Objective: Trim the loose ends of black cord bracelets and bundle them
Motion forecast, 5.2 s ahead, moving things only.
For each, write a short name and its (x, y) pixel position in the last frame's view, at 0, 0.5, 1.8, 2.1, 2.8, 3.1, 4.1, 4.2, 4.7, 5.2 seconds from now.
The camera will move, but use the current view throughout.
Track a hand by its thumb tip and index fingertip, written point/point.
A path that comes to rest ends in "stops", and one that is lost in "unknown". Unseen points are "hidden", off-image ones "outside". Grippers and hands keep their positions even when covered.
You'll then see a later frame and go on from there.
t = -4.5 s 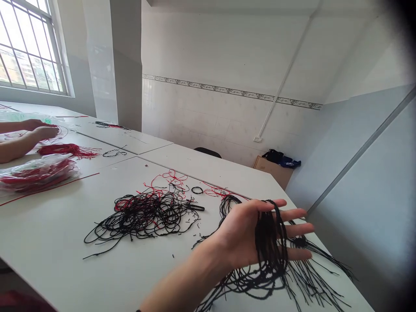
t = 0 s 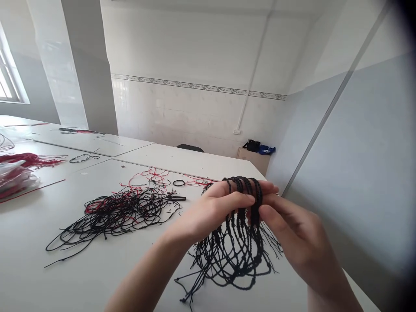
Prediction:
bunch of black cord bracelets: (235, 234) (239, 233) (243, 235) (243, 238) (245, 246) (246, 244) (239, 229) stops
left hand: (257, 197)/(278, 187) (257, 196)/(282, 192) (271, 198)/(282, 194) (273, 205)/(287, 201) (273, 205)/(288, 212) (268, 194)/(283, 205) (259, 188)/(273, 187) (259, 189)/(273, 186) (257, 186)/(270, 183) (255, 187)/(271, 184)
right hand: (261, 202)/(248, 209) (252, 207)/(250, 213) (272, 201)/(266, 213) (286, 198)/(281, 215) (285, 194)/(280, 201) (280, 201)/(273, 198) (256, 210)/(254, 216) (253, 211)/(255, 222) (252, 211)/(253, 224) (246, 205)/(251, 218)

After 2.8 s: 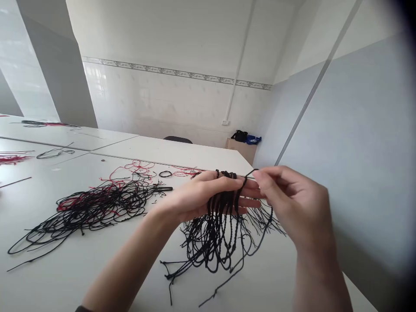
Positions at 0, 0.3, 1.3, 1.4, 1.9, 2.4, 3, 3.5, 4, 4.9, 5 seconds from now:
bunch of black cord bracelets: (219, 224) (220, 222) (215, 209) stops
left hand: (244, 181)/(260, 187) (240, 170)/(255, 181) (234, 167)/(247, 165) (234, 168)/(247, 164) (231, 165)/(244, 161) (230, 166)/(246, 162) (236, 168)/(249, 162) (237, 166)/(249, 165) (235, 165)/(246, 159) stops
right hand: (258, 171)/(255, 178) (253, 177)/(249, 176) (230, 188)/(231, 196) (228, 190)/(231, 201) (227, 190)/(230, 203) (221, 184)/(228, 197) (235, 175)/(231, 192) (230, 182)/(234, 197) (230, 184)/(234, 195) (228, 190)/(239, 204) (230, 191)/(242, 205)

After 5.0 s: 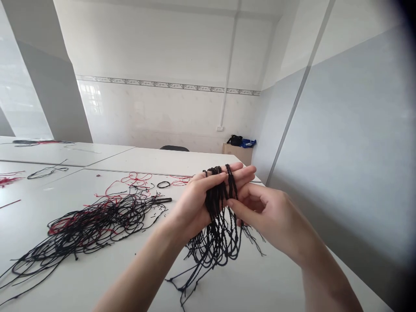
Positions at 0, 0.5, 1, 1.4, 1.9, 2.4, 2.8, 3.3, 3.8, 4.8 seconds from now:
bunch of black cord bracelets: (218, 218) (220, 220) (219, 221) (220, 224) (221, 226) (218, 222) (218, 224) (217, 223) (216, 224) (221, 229)
left hand: (230, 174)/(242, 166) (225, 172)/(240, 162) (228, 171)/(243, 160) (233, 174)/(249, 164) (236, 177)/(252, 167) (226, 171)/(244, 160) (221, 167)/(245, 160) (223, 169)/(243, 160) (227, 171)/(243, 164) (234, 175)/(257, 171)
right hand: (229, 199)/(243, 214) (230, 200)/(237, 215) (226, 199)/(227, 204) (223, 203)/(228, 213) (223, 207)/(237, 227) (215, 216)/(229, 235) (217, 218)/(240, 234) (215, 213)/(228, 229) (236, 192)/(229, 199) (228, 196)/(224, 198)

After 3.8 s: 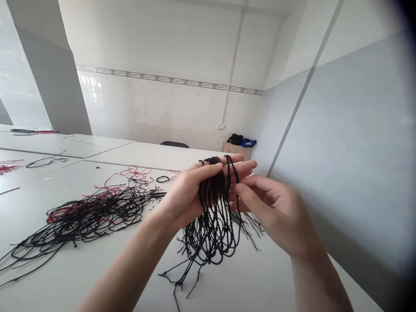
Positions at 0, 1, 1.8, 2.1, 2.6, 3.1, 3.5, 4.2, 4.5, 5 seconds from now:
bunch of black cord bracelets: (214, 214) (218, 218) (219, 218) (220, 218) (219, 218) (219, 219) (219, 221) (221, 226) stops
left hand: (226, 163)/(243, 157) (233, 167)/(256, 164) (231, 166)/(253, 162) (231, 166)/(253, 162) (232, 167)/(254, 163) (232, 168)/(255, 164) (233, 170)/(256, 165) (235, 172)/(263, 168) (234, 173)/(263, 167) (237, 174)/(262, 171)
right hand: (234, 184)/(227, 191) (227, 187)/(222, 191) (244, 180)/(242, 206) (249, 176)/(235, 192) (236, 186)/(231, 196) (230, 190)/(230, 202) (226, 192)/(222, 199) (218, 201)/(231, 214) (224, 197)/(230, 207) (219, 205)/(237, 224)

